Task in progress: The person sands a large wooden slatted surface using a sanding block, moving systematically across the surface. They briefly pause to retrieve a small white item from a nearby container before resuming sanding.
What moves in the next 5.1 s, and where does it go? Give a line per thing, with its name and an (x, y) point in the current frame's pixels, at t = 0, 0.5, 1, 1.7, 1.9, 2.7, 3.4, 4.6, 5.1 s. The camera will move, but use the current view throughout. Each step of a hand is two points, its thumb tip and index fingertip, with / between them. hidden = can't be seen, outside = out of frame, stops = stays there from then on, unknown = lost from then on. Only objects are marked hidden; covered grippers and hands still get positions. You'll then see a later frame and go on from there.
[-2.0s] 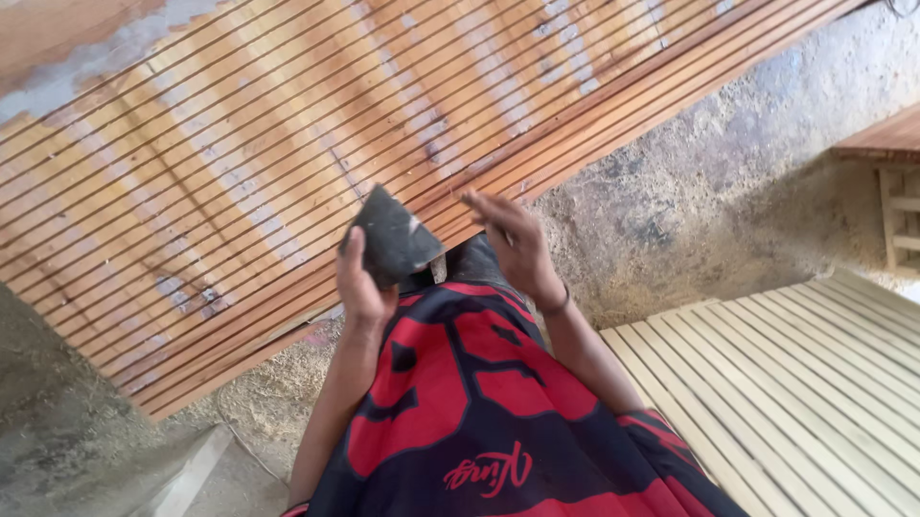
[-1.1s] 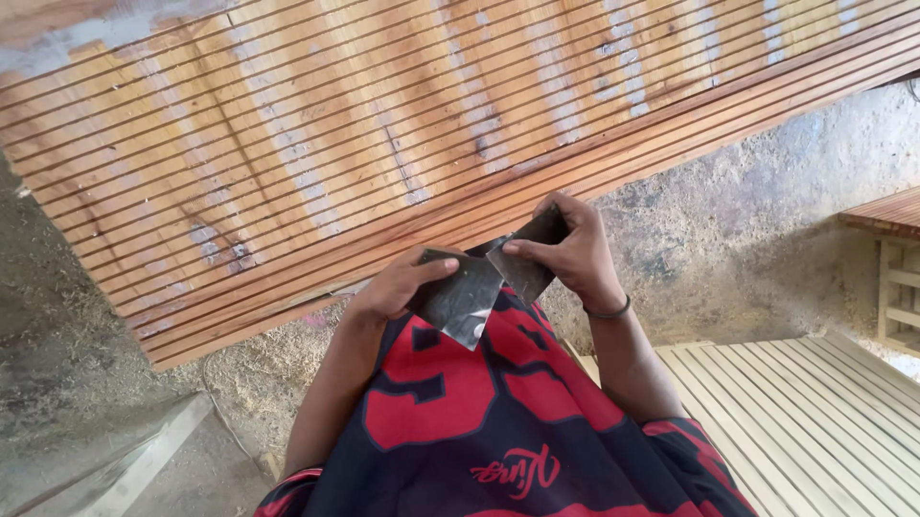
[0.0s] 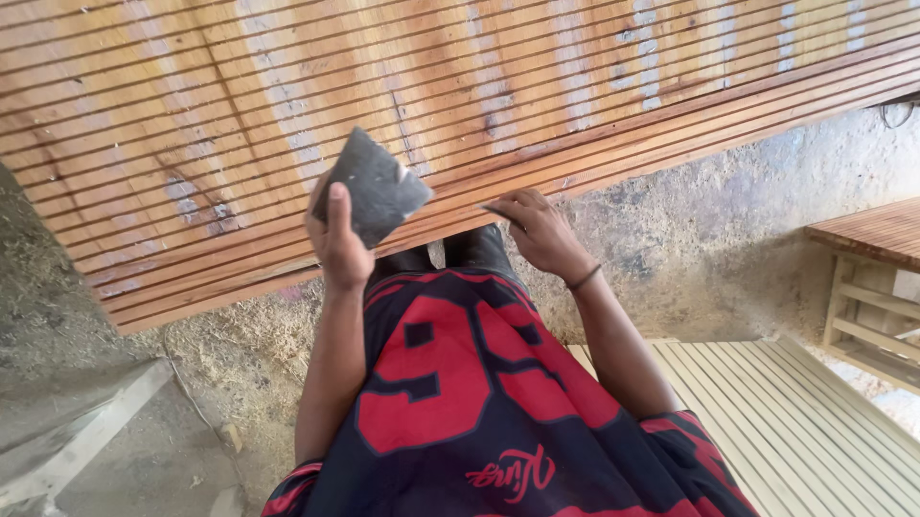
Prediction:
large dark metal scraper plate: (372, 187) (337, 235) (354, 217) (358, 221) (357, 220) (355, 206) (353, 214) (349, 210) (347, 206)
small metal putty scraper: (499, 211) (489, 179) (484, 175) (484, 158) (479, 156) (477, 142) (474, 134) (464, 116) (467, 106)
left hand: (337, 189)/(361, 172) (298, 232)/(319, 214) (316, 214)/(337, 196) (323, 221)/(342, 203) (324, 217)/(342, 200) (319, 206)/(338, 190) (318, 208)/(337, 192) (313, 204)/(333, 188) (311, 198)/(332, 184)
right hand: (511, 224)/(484, 202) (483, 204)/(465, 177) (486, 198)/(467, 173) (480, 180)/(464, 161) (477, 174)/(463, 156) (471, 172)/(455, 146) (468, 162)/(452, 132) (463, 137)/(446, 119) (461, 139)/(442, 109)

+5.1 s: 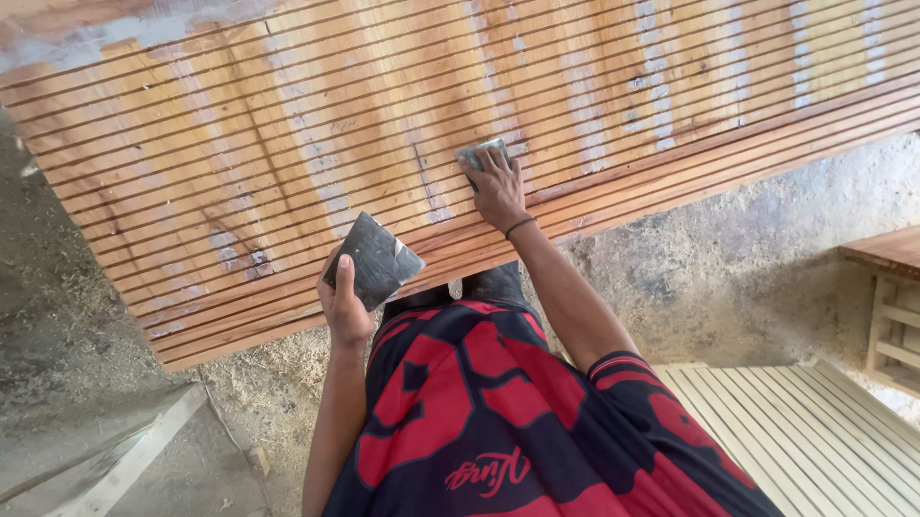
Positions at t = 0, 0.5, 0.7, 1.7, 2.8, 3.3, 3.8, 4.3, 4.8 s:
large dark metal scraper plate: (374, 261) (367, 256) (369, 254) (360, 248) (347, 231) (339, 216) (338, 218) (334, 212) (400, 137)
small metal putty scraper: (483, 157) (488, 138) (492, 136) (460, 115) (454, 82) (455, 81) (454, 80) (453, 66) (454, 85)
left hand: (341, 256)/(360, 241) (335, 254)/(354, 237) (338, 253)/(355, 236) (325, 246)/(346, 232) (309, 230)/(333, 216) (303, 212)/(322, 197) (303, 218)/(323, 205) (299, 208)/(326, 194) (359, 138)/(380, 123)
right hand: (478, 186)/(460, 160) (485, 157)/(470, 138) (487, 161)/(468, 139) (459, 133)/(445, 123) (451, 103)/(435, 85) (455, 98)/(437, 86) (449, 103)/(436, 93) (449, 92)/(427, 68) (484, 108)/(456, 80)

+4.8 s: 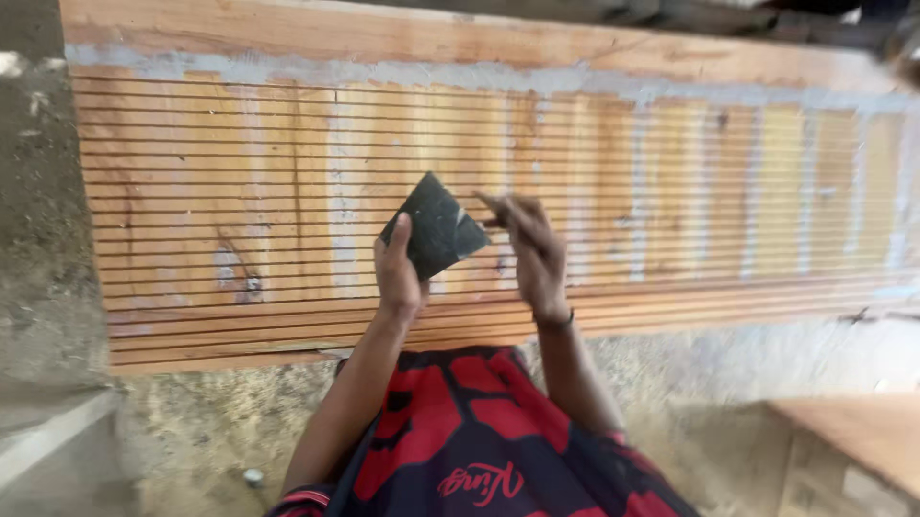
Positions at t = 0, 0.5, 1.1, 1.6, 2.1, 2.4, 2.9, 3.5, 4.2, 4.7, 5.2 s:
large dark metal scraper plate: (436, 227) (548, 263) (498, 235) (331, 259) (319, 258) (341, 238) (347, 241) (352, 232) (359, 221) (351, 230) (358, 223)
small metal putty scraper: (496, 207) (668, 254) (553, 253) (487, 176) (487, 175) (483, 171) (494, 159) (495, 146) (488, 147) (496, 137) (491, 120)
left hand: (402, 219)/(422, 210) (509, 268)/(529, 267) (467, 238)/(482, 254) (296, 262)/(315, 247) (285, 257)/(309, 254) (311, 237)/(331, 232) (318, 238)/(339, 232) (321, 230)/(341, 225) (331, 218)/(350, 210) (322, 225)/(342, 220) (329, 220)/(348, 214)
right hand: (514, 230)/(499, 205) (673, 284)/(650, 275) (574, 258)/(548, 253) (488, 188)/(477, 175) (477, 192)/(468, 166) (484, 182)/(473, 178) (484, 179)/(475, 154) (491, 157)/(482, 142) (492, 157)/(476, 151) (488, 158)/(476, 127) (490, 132)/(478, 116)

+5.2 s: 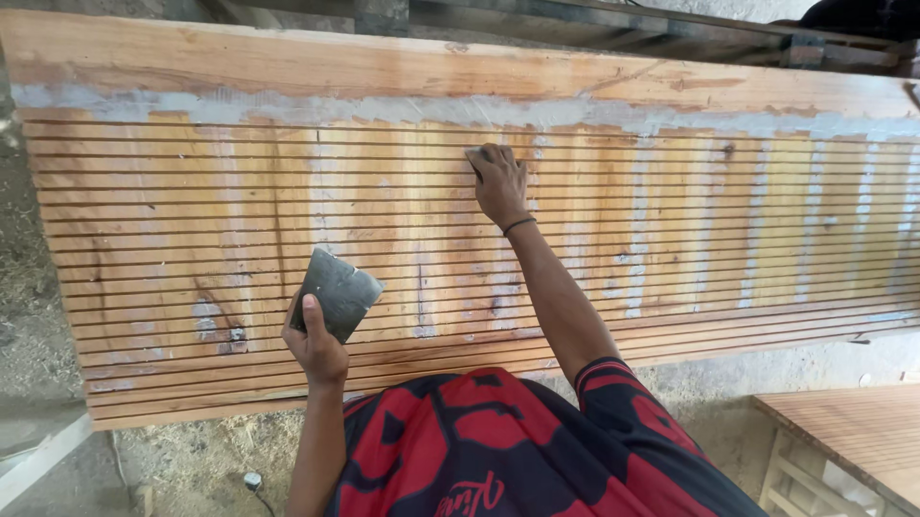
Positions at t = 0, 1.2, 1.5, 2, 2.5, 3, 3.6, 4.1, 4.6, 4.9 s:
large dark metal scraper plate: (336, 296) (338, 284) (368, 266) (336, 286) (319, 292) (314, 272) (322, 298) (363, 313) (365, 295) (345, 313)
small metal putty scraper: (480, 158) (477, 149) (416, 232) (412, 267) (370, 285) (363, 242) (358, 285) (413, 278) (408, 336) (416, 277)
left hand: (305, 298)/(326, 284) (306, 284)/(326, 270) (327, 265)/(346, 244) (300, 275)/(330, 257) (299, 272)/(320, 245) (294, 268)/(310, 232) (299, 277)/(321, 248) (327, 289)/(359, 291) (331, 293)/(360, 279) (295, 312)/(325, 300)
right hand: (479, 171)/(466, 153) (477, 158)/(463, 151) (445, 256)/(405, 240) (439, 282)/(395, 280) (393, 310)/(351, 310) (404, 266)/(352, 270) (384, 309)/(340, 313) (426, 291)/(400, 283) (417, 355)/(397, 361) (429, 303)/(391, 302)

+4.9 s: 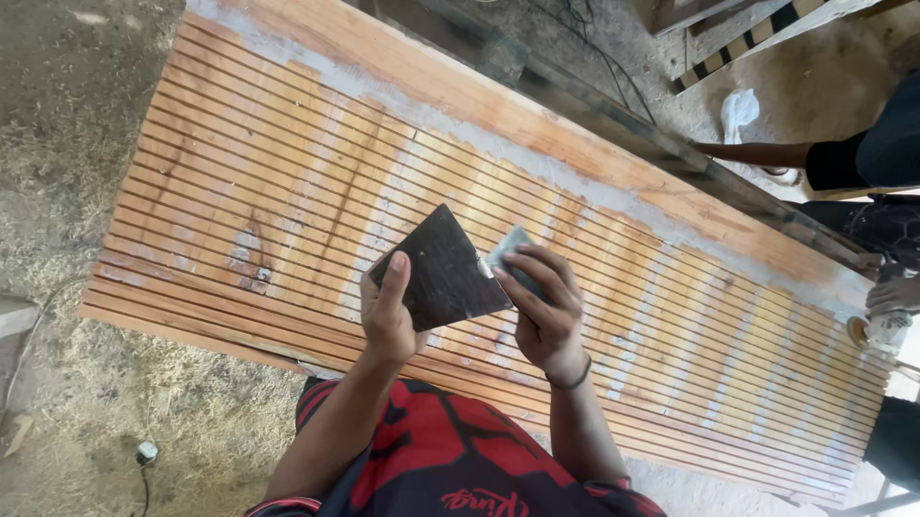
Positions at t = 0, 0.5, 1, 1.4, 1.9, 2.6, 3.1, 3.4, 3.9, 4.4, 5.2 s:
large dark metal scraper plate: (441, 270) (401, 237) (252, 222) (242, 227) (238, 215) (210, 208) (335, 276) (432, 441) outside outside outside
small metal putty scraper: (517, 260) (457, 236) (429, 137) (418, 136) (417, 146) (428, 145) (434, 271) outside outside outside outside
left hand: (403, 253)/(427, 254) (386, 217)/(407, 200) (213, 220)/(232, 207) (205, 226)/(229, 216) (203, 210)/(228, 200) (173, 201)/(200, 190) (298, 254)/(319, 249) (416, 421)/(444, 415) outside outside outside
right hand: (515, 287)/(493, 271) (472, 266)/(434, 249) (434, 143)/(426, 134) (420, 143)/(414, 130) (413, 161)/(412, 139) (432, 155)/(422, 146) (447, 292)/(438, 253) outside outside outside outside

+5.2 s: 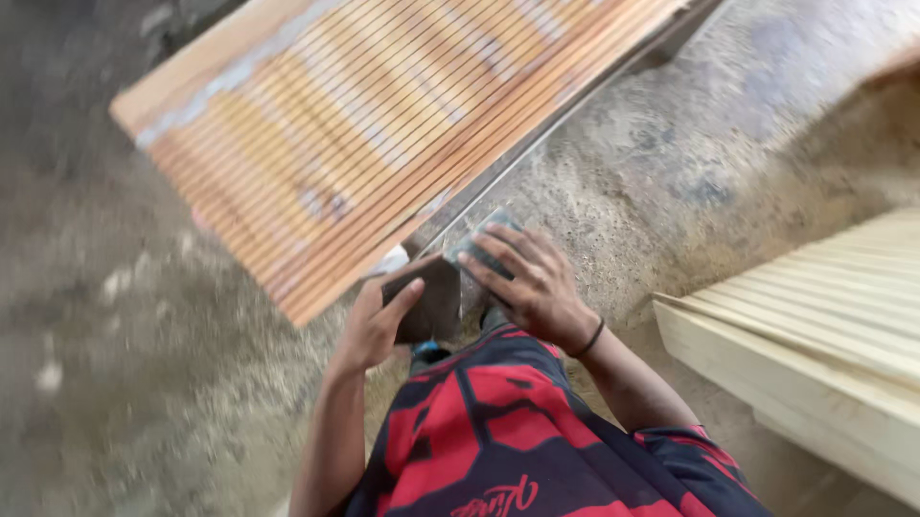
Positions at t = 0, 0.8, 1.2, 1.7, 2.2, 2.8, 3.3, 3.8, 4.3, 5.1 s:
large dark metal scraper plate: (424, 300) (597, 7) outside (472, 91) (488, 68) (496, 67) (564, 23) outside (585, 31) outside
small metal putty scraper: (487, 247) (655, 16) (625, 9) (600, 10) (592, 15) (598, 9) outside outside (700, 53) outside
left hand: (419, 284)/(436, 262) outside outside (454, 75)/(444, 86) (471, 52)/(463, 64) (482, 50)/(472, 59) (541, 8)/(543, 11) outside outside/(579, 4) outside
right hand: (490, 292)/(460, 261) (664, 53)/(647, 13) (628, 21)/(613, 7) (597, 31)/(583, 18) (597, 23)/(584, 32) (603, 23)/(583, 27) outside outside (679, 40)/(706, 43) outside

